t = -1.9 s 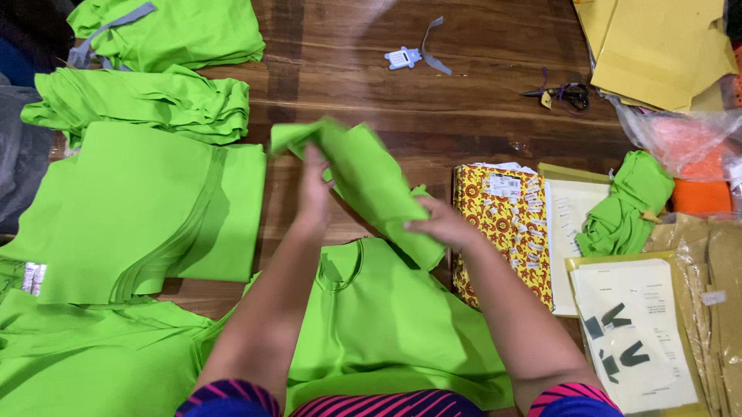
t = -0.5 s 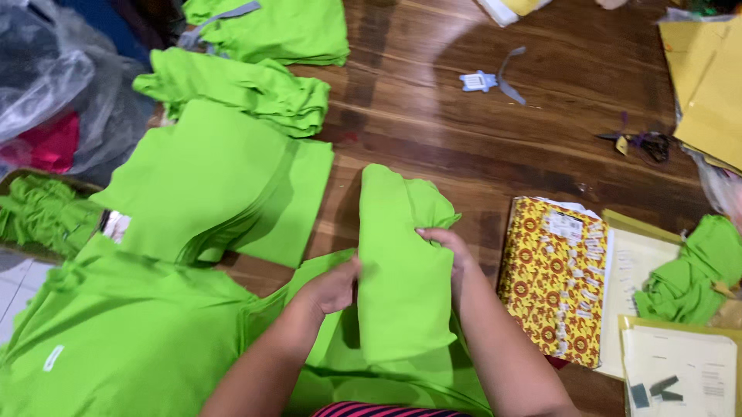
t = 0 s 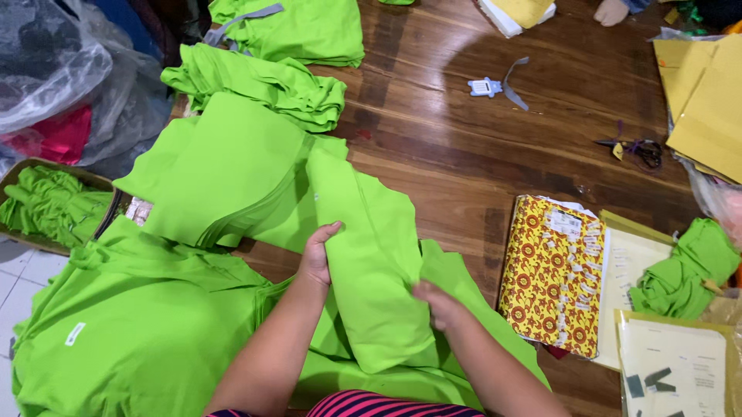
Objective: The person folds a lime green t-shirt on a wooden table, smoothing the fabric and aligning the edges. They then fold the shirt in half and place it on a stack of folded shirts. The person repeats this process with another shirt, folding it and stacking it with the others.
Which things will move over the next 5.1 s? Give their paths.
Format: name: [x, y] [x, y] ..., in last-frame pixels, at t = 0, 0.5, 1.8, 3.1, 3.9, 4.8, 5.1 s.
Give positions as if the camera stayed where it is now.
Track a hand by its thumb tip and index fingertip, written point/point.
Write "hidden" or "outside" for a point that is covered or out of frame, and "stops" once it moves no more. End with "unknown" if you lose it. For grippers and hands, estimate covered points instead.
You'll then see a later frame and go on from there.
narrow folded green fabric bundle: [371, 261] [404, 192] [402, 130] stops
thick folded green fabric stack: [232, 180] [232, 180] [289, 188] [270, 202] [271, 196] [284, 196] [283, 192]
left hand: [343, 233]/[353, 231] [392, 152]/[386, 147] [281, 213]/[246, 199] [176, 184]/[168, 161] [217, 216]/[179, 220] [272, 189]/[271, 168] [245, 184]/[232, 173]
right hand: [410, 290]/[414, 284] [425, 256]/[436, 238] [317, 205]/[331, 206] [307, 198]/[326, 190] [266, 190]/[259, 161] [271, 178]/[275, 156] [306, 207]/[334, 184]

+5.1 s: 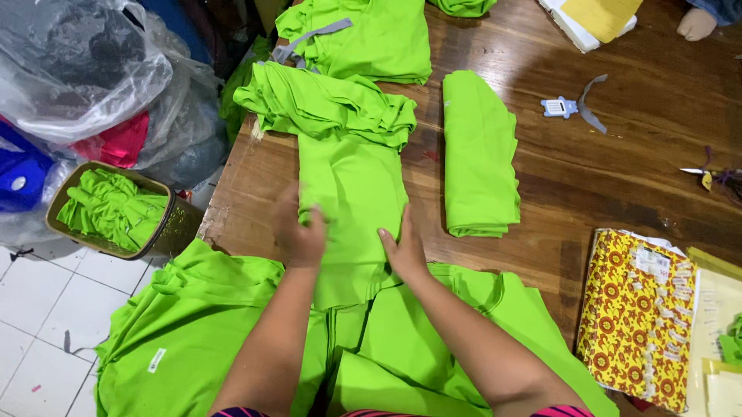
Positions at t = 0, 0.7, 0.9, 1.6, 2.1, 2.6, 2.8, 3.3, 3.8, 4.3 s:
narrow folded green fabric bundle: [480, 156] [480, 156] [480, 156] [489, 165] [492, 164] [449, 205] [392, 213] [295, 189] [322, 210] [322, 210]
thick folded green fabric stack: [351, 218] [296, 200] [290, 185] [292, 159] [304, 117] [312, 103] stops
stack of green t-shirt panels: [441, 347] [441, 347] [441, 347] [441, 347] [441, 347] [441, 347] [441, 347] [441, 347] [451, 342] [413, 327]
left hand: [320, 212]/[307, 200] [325, 231]/[304, 197] [322, 200]/[295, 179] [347, 214]/[328, 170] [356, 170]/[344, 124] [382, 236]/[384, 182] [378, 255]/[391, 231] [320, 228]/[310, 197] [412, 331]/[389, 290] [407, 325]/[392, 278]
right hand: [379, 236]/[405, 211] [326, 210]/[326, 191] [413, 196]/[430, 171] [479, 235]/[485, 193] [485, 230]/[484, 194] [502, 266]/[463, 248] [460, 258]/[423, 251] [387, 300]/[380, 283] outside outside/[578, 395]

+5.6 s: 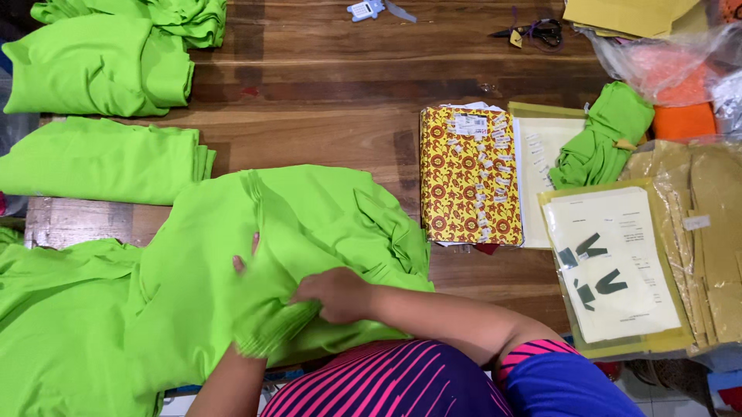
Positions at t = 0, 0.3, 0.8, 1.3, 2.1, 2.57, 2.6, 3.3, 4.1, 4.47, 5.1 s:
stack of green t-shirt panels: [284, 255] [290, 265] [291, 266] [299, 262] [293, 275] stops
spec sheet in yellow plastic sleeve: [611, 266] [611, 266] [611, 266] [611, 266] [611, 266] [609, 292] [609, 293] [619, 318] [609, 318] stops
yellow and red floral notebook: [471, 174] [471, 174] [471, 174] [471, 174] [471, 174] [471, 174] [471, 174] [471, 174] [457, 168] [468, 172] [468, 172]
left hand: [315, 272]/[291, 252] [322, 282]/[287, 240] [322, 280]/[289, 238] [334, 276]/[305, 231] [328, 295]/[304, 243] [317, 294]/[294, 244] stops
right hand: [325, 305]/[293, 292] [361, 222]/[376, 202] [382, 240]/[398, 204] [406, 237]/[413, 229] [397, 264]/[411, 243] [553, 268]/[574, 255] [554, 269]/[573, 259] [538, 245]/[543, 240] [510, 212]/[511, 204] [370, 263]/[376, 230] [405, 264]/[420, 245]

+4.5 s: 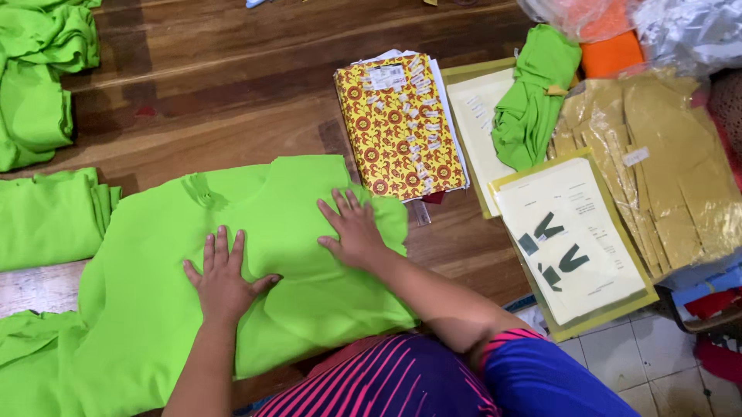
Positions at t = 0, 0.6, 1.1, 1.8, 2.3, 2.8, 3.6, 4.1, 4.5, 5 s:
small white sticker label: hidden hidden hidden hidden hidden [428, 176] [346, 199] [295, 213] stops
left hand: [278, 282]/[242, 238] [277, 280]/[241, 237] [279, 280]/[241, 237] [278, 281]/[240, 239] [371, 337]/[350, 280] [271, 246]/[243, 212] [315, 300]/[309, 252] [313, 291]/[302, 244] [316, 263]/[296, 221] [319, 266]/[297, 224]
right hand: [319, 242]/[319, 207] [357, 234]/[371, 212] [367, 224]/[367, 203] [428, 197]/[429, 193] [421, 185]/[422, 183] [435, 191]/[433, 193] [292, 215]/[288, 215] [301, 220]/[308, 202] [341, 211]/[353, 186] [349, 191]/[354, 182]

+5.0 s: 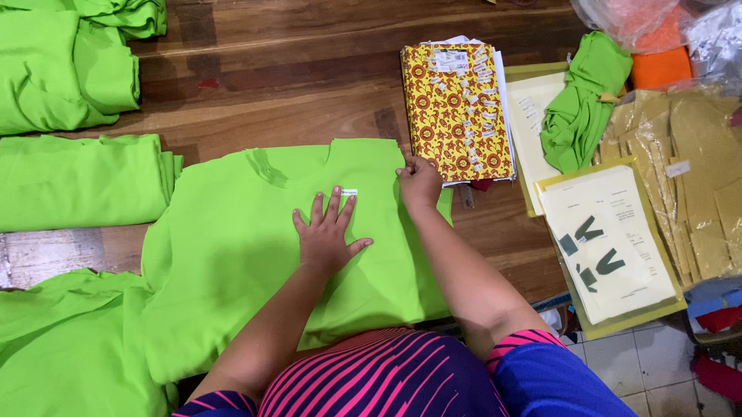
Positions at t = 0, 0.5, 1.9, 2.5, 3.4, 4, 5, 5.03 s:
small white sticker label: hidden hidden hidden hidden [474, 167] [332, 222] [340, 227] [340, 227]
left hand: [373, 245]/[352, 203] [382, 238]/[358, 197] [332, 205]/[325, 218] [319, 211]/[326, 215] [319, 234]/[298, 242] [315, 248]/[310, 245] [321, 253]/[288, 245] [324, 254]/[289, 242]
right hand: [399, 176]/[405, 167] [398, 174]/[398, 169] [395, 175]/[402, 165] [358, 214]/[348, 183] [484, 173]/[483, 173] [340, 229]/[338, 228] [390, 182]/[400, 161] [389, 179]/[400, 160]

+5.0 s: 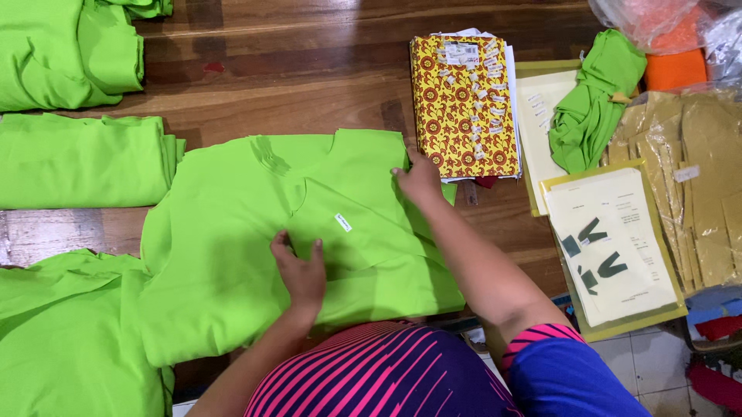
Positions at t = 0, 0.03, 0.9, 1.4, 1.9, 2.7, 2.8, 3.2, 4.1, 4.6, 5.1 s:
small white sticker label: [479, 155] [479, 155] [475, 157] [468, 159] [354, 189] [361, 176] [359, 177] [359, 178] hidden hidden hidden
left hand: [322, 247]/[290, 237] [326, 249]/[291, 235] [368, 268]/[346, 230] [363, 276]/[346, 233] [349, 202]/[354, 203] [335, 178]/[342, 163] [345, 185]/[356, 165] [354, 206]/[354, 186] [381, 175]/[375, 167] [370, 173]/[368, 172] [353, 221]/[342, 225]
right hand: [394, 178]/[406, 158] [394, 176]/[405, 156] [470, 167]/[481, 164] [459, 166]/[461, 165] [359, 198]/[359, 201] [372, 184]/[370, 181] [372, 183]/[369, 180] [368, 185]/[366, 183] [388, 174]/[384, 160] [388, 177]/[380, 166] [469, 161]/[483, 157]

